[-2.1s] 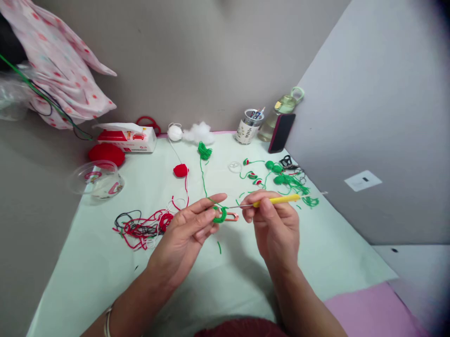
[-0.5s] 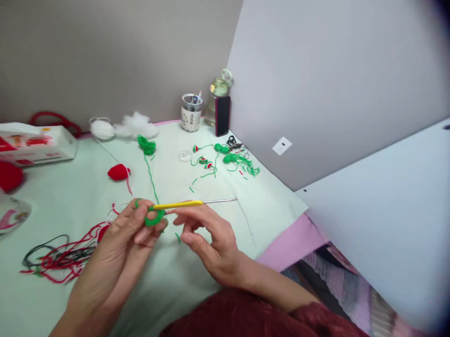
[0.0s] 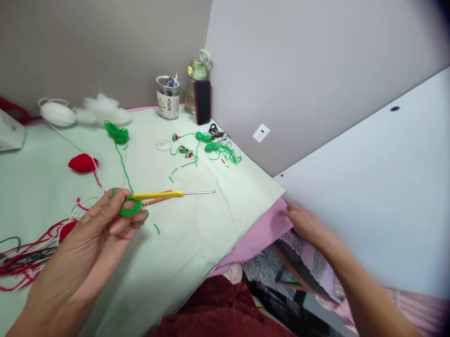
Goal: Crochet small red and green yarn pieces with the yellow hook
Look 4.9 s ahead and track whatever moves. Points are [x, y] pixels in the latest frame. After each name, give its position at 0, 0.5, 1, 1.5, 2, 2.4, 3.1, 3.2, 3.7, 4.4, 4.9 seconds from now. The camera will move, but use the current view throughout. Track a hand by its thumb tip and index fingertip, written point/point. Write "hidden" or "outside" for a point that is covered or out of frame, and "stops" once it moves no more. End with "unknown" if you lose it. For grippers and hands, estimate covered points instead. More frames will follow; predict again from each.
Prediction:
yellow crochet hook: [159, 196] [150, 196] [119, 195] [124, 188] [117, 191] [127, 167] [132, 164] [131, 165] [138, 155] [139, 173] [130, 170]
small green crocheted ring: [131, 206] [114, 207] [66, 210] [80, 200] [76, 205] [82, 190] [95, 190] [97, 193] [101, 196] stops
green working yarn: [129, 183] [110, 180] [53, 177] [68, 172] [48, 179] [43, 176] [66, 175] [67, 175] [81, 174] [74, 177] [76, 178]
left hand: [128, 193]/[117, 195] [113, 188]/[107, 197] [58, 184]/[61, 194] [81, 183]/[70, 185] [69, 177]/[77, 193] [80, 182]/[96, 174] [88, 180]/[101, 176] [94, 183]/[103, 175] [97, 184]/[115, 165] [103, 184]/[102, 168] [98, 185]/[102, 167]
right hand: [289, 218]/[277, 215] [270, 213]/[271, 220] [290, 18]/[271, 55] [264, 138]/[258, 147] [113, 215]/[89, 178] [116, 171]/[98, 168] [120, 167]/[97, 174] [110, 176]/[97, 175] [118, 161]/[114, 172] [111, 184]/[91, 184] [108, 174]/[94, 179]

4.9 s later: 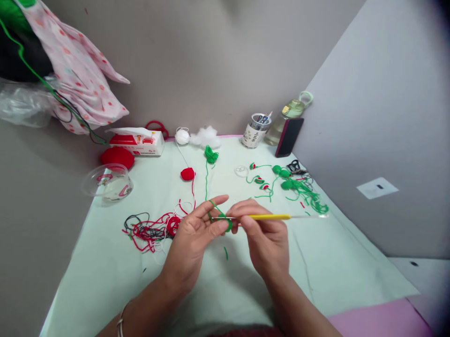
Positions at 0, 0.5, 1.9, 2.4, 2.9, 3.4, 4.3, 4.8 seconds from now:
yellow crochet hook: [266, 217] [257, 207] [277, 222] [260, 217] [270, 207] [281, 235] [247, 271] [269, 220]
right hand: [243, 212]/[235, 214] [247, 207]/[239, 216] [247, 215]/[238, 211] [238, 214]/[229, 214] [255, 206]/[243, 211] [248, 222]/[232, 224] [228, 231]/[217, 226] [244, 215]/[234, 216]

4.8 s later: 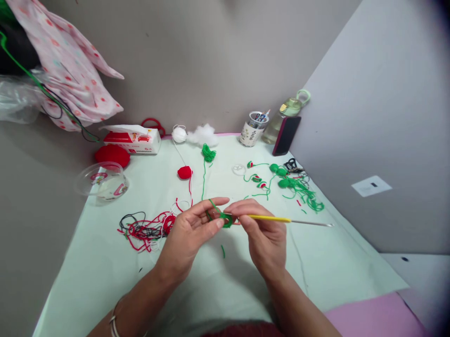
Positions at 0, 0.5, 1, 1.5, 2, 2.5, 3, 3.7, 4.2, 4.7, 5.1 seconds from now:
yellow crochet hook: [266, 218] [266, 204] [263, 228] [245, 251] [261, 214] [254, 245] [250, 213] [220, 251] [220, 257] [218, 239] [242, 197]
small green crocheted ring: [227, 220] [220, 227] [219, 219] [220, 220] [221, 221] [221, 229] [218, 220] [218, 228] [220, 233] [215, 221] [202, 210]
orange thread snips: [230, 220] [230, 220] hidden hidden hidden hidden hidden [244, 205] [246, 209] [245, 199] [230, 208]
green working yarn: [211, 201] [214, 202] [205, 198] [209, 204] [210, 201] [210, 204] [205, 205] [211, 199] [216, 203] [202, 201] [194, 199]
left hand: [227, 216]/[227, 200] [233, 226]/[233, 200] [226, 212]/[220, 192] [227, 212]/[222, 192] [232, 217]/[227, 200] [227, 215]/[223, 194] [222, 209]/[219, 210] [228, 222]/[229, 192] [233, 227]/[235, 198] [224, 210]/[219, 188] [218, 209]/[207, 182]
right hand: [241, 213]/[231, 215] [255, 201]/[245, 207] [229, 219]/[220, 214] [228, 219]/[218, 218] [238, 210]/[229, 211] [233, 221]/[221, 219] [227, 214]/[220, 206] [244, 210]/[239, 203] [245, 213]/[244, 203] [243, 204]/[246, 189] [237, 201]/[230, 198]

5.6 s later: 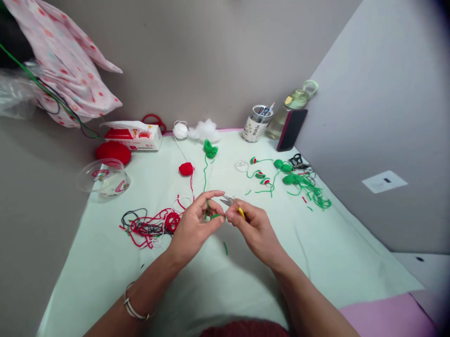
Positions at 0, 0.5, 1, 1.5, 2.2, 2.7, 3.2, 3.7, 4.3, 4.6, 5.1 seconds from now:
yellow crochet hook: [241, 213] [238, 205] [245, 204] [232, 238] stops
small green crocheted ring: [215, 218] [216, 215] [216, 222] [209, 210] [224, 212] [226, 215] [226, 215] [225, 218] [226, 187] [226, 170] [226, 170]
green working yarn: [206, 197] [203, 201] [205, 204] [204, 195] [207, 208] [207, 209] [209, 210] [210, 212] [206, 208] [190, 201] [152, 220]
left hand: [227, 217]/[224, 195] [226, 215]/[223, 217] [221, 215]/[217, 218] [215, 202]/[211, 204] [224, 215]/[218, 198] [224, 215]/[219, 199] [226, 219]/[222, 202] [227, 223]/[224, 205] [226, 209]/[220, 201] [192, 183]/[200, 186] [148, 186]/[165, 187]
right hand: [223, 208]/[233, 224] [224, 201]/[228, 214] [229, 200]/[229, 216] [237, 205]/[232, 205] [225, 210]/[223, 224] [223, 217]/[226, 225] [225, 217]/[227, 225] [225, 217]/[232, 230] [217, 218]/[223, 214] [244, 194]/[242, 191] [219, 239]/[210, 229]

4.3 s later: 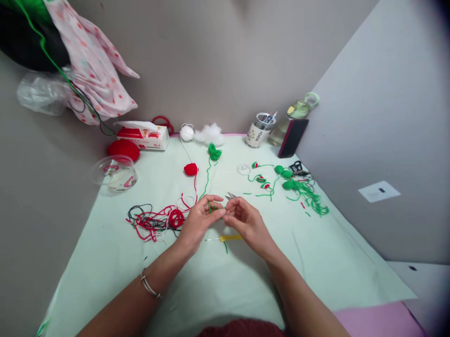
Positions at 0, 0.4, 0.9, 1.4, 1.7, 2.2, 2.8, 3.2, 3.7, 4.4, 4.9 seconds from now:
yellow crochet hook: [231, 238] [231, 238] [231, 238] [231, 238] [233, 249] [230, 214] [230, 222] [262, 205] [255, 215] [254, 205] [247, 226]
small green crocheted ring: [228, 189] [229, 172] stops
green working yarn: [210, 206] [197, 198] [169, 207] [170, 216] [171, 224] [198, 201] [206, 212] [202, 200] [204, 201] [194, 200] [207, 206]
left hand: [229, 208]/[223, 200] [200, 181]/[206, 184] [169, 178]/[181, 180] unknown
right hand: [219, 216]/[226, 212] [246, 195]/[244, 193] [220, 237]/[212, 227] [229, 202]/[223, 199] [247, 251]/[237, 256] [229, 201]/[224, 219] [215, 209]/[210, 216] [263, 189]/[239, 207] [238, 205]/[232, 209] [253, 206]/[237, 206] [242, 220]/[224, 218]

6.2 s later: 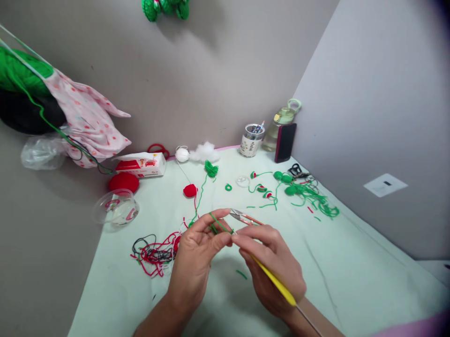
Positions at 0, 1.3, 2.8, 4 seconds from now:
yellow crochet hook: [273, 279] [278, 228] [261, 241] [277, 249]
left hand: [234, 230]/[226, 211] [229, 232]/[228, 216] [239, 242]/[236, 222] [229, 231]/[229, 212]
right hand: [241, 248]/[231, 237] [265, 226]/[252, 230] [241, 237]/[232, 247] [245, 237]/[235, 234]

